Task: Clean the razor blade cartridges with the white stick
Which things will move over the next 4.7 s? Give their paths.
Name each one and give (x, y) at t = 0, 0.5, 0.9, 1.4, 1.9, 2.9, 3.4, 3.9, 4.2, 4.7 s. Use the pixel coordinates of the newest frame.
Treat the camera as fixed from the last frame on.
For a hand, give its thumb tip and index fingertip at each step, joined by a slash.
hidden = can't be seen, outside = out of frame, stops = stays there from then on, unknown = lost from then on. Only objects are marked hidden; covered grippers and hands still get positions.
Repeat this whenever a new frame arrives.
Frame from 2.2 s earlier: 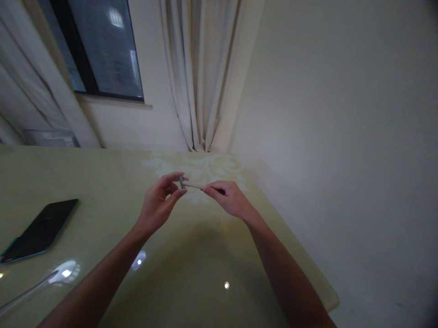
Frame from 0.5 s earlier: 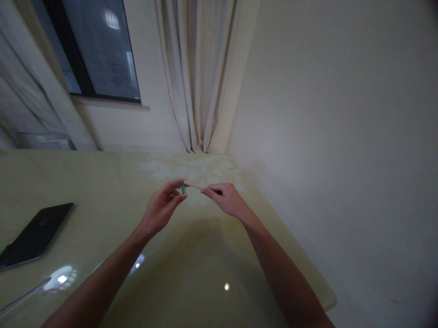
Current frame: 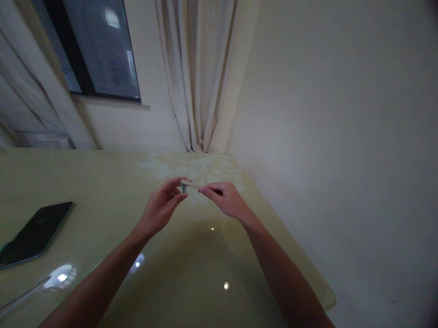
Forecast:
right hand: (201, 188)/(202, 197) (202, 189)/(204, 200) (202, 191)/(203, 199) (203, 190)/(204, 199) (202, 189)/(203, 199) (202, 188)/(203, 197) (204, 189)/(209, 201) (203, 190)/(208, 204) (202, 190)/(207, 203) (202, 189)/(205, 201)

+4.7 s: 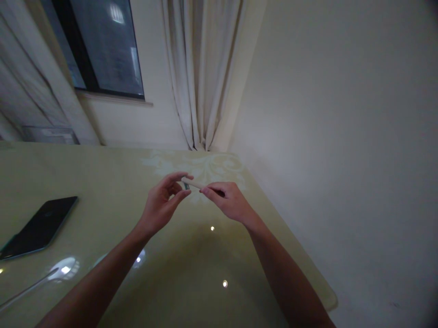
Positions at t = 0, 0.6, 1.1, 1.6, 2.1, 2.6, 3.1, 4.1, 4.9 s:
white stick brush with dark tip: (203, 189) (203, 191) (205, 188) (201, 192) (205, 189) (197, 197) (205, 189) stops
left hand: (189, 189)/(187, 175) (188, 188)/(186, 174) (187, 188)/(185, 173) (188, 189)/(187, 175) (188, 192)/(188, 181) (186, 194)/(186, 184) (187, 193)/(187, 181) stops
right hand: (204, 188)/(207, 200) (204, 189)/(206, 201) (204, 189)/(204, 199) (202, 190)/(199, 197) (203, 189)/(200, 196) (199, 196)/(197, 203) (202, 190)/(201, 198) (204, 189)/(204, 198) (204, 191)/(206, 201)

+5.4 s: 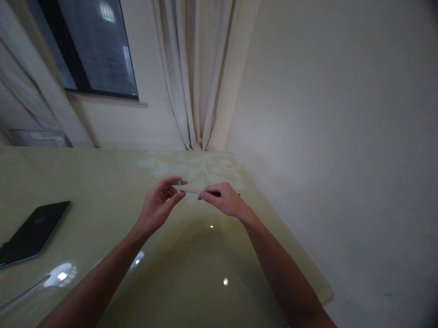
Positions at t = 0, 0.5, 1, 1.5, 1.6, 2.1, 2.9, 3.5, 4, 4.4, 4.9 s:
green razor blade cartridge: (180, 184) (180, 185) (184, 189) (190, 195) (199, 202) (233, 209) (232, 207) stops
white stick brush with dark tip: (200, 193) (203, 189) (203, 188) (228, 182) (244, 181) (249, 199) (246, 203) (246, 202) (245, 201) (245, 201) (245, 209)
left hand: (184, 192)/(181, 179) (185, 192)/(181, 178) (187, 194)/(184, 180) (194, 200)/(192, 188) (201, 206)/(200, 196) (232, 214)/(232, 204) (233, 212)/(231, 203) stops
right hand: (200, 193)/(202, 202) (201, 191)/(202, 200) (202, 189)/(206, 200) (231, 182)/(227, 188) (244, 183)/(238, 186) (250, 200)/(247, 203) (240, 202)/(245, 203) (238, 204)/(240, 207) (242, 201)/(244, 206) (246, 204)/(246, 204) (241, 202)/(240, 204)

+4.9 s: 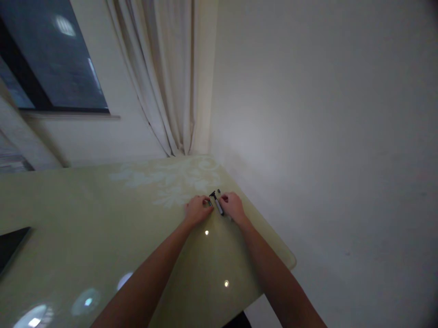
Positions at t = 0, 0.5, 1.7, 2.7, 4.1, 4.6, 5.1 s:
green razor blade cartridge: (210, 203) (195, 210) (121, 227) stops
white stick brush with dark tip: (225, 204) (216, 213) (129, 238) (117, 214) stops
black and silver razor handle: (219, 206) (213, 208) (144, 222) (183, 215) (177, 221) stops
green razor blade cartridge: (212, 193) (207, 198) (137, 205) (173, 201) (165, 212) (165, 214) (164, 216)
left hand: (211, 207)/(210, 201) (195, 215)/(196, 207) (126, 229)/(128, 219) (139, 228)/(140, 219) (172, 217)/(174, 208) (173, 220)/(177, 210) (171, 221)/(175, 210)
right hand: (220, 198)/(220, 200) (213, 205)/(214, 206) (148, 216)/(152, 218) (178, 210)/(180, 209) (174, 212)/(176, 220) (177, 214)/(175, 224) (175, 216)/(175, 228)

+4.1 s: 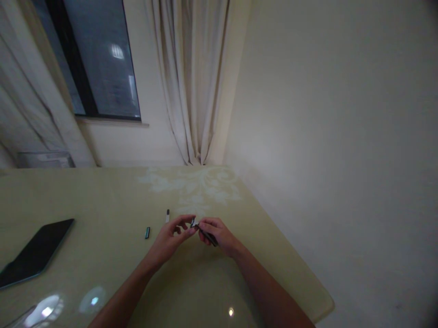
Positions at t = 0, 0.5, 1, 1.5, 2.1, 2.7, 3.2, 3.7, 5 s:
black and silver razor handle: (207, 235) (208, 237) (207, 237) (205, 237) (205, 236) (205, 237) (205, 233) (246, 209) (204, 218)
green razor blade cartridge: (192, 222) (194, 225) (194, 227) (194, 233) (193, 231) (194, 232) (190, 230) (223, 222) (228, 213)
left hand: (195, 228)/(195, 218) (197, 231)/(198, 221) (195, 233)/(198, 221) (196, 244)/(201, 226) (195, 240)/(198, 223) (196, 240)/(200, 224) (192, 237)/(195, 222) (224, 228)/(222, 218) (147, 233)/(144, 220)
right hand: (198, 223)/(198, 231) (201, 225)/(198, 236) (200, 228)/(198, 240) (201, 236)/(198, 250) (200, 233)/(199, 248) (201, 234)/(205, 246) (202, 228)/(204, 242) (254, 193)/(248, 211) (202, 205)/(199, 216)

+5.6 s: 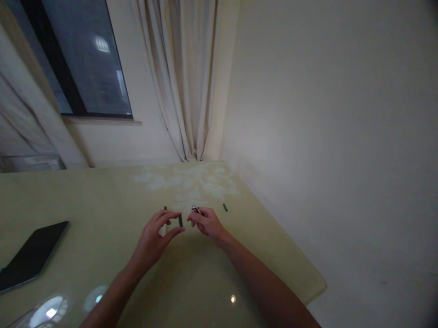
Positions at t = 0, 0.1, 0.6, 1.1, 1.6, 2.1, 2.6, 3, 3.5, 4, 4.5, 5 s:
green razor blade cartridge: (181, 220) (188, 220) (190, 222) (191, 224) (194, 219) (191, 222) (188, 224) (191, 225) (186, 215) (182, 200) (178, 202) (179, 202)
black and silver razor handle: (201, 218) (201, 220) (201, 222) (201, 223) (207, 217) (201, 225) (202, 221) (203, 220) (203, 220) (198, 207) (195, 209) (195, 207)
left hand: (180, 225)/(178, 215) (189, 225)/(187, 214) (192, 228)/(191, 214) (192, 227)/(191, 216) (193, 229)/(191, 211) (191, 222)/(195, 228) (189, 229)/(189, 215) (195, 230)/(194, 215) (190, 222)/(189, 209) (187, 204)/(186, 196) (182, 210)/(185, 197) (184, 211)/(187, 196)
right hand: (190, 212)/(190, 221) (191, 215)/(189, 223) (191, 220)/(190, 224) (192, 222)/(192, 226) (194, 220)/(198, 222) (193, 229)/(194, 228) (190, 224)/(193, 228) (191, 223)/(192, 228) (197, 208)/(188, 220) (189, 199)/(187, 207) (187, 203)/(185, 215) (189, 203)/(187, 216)

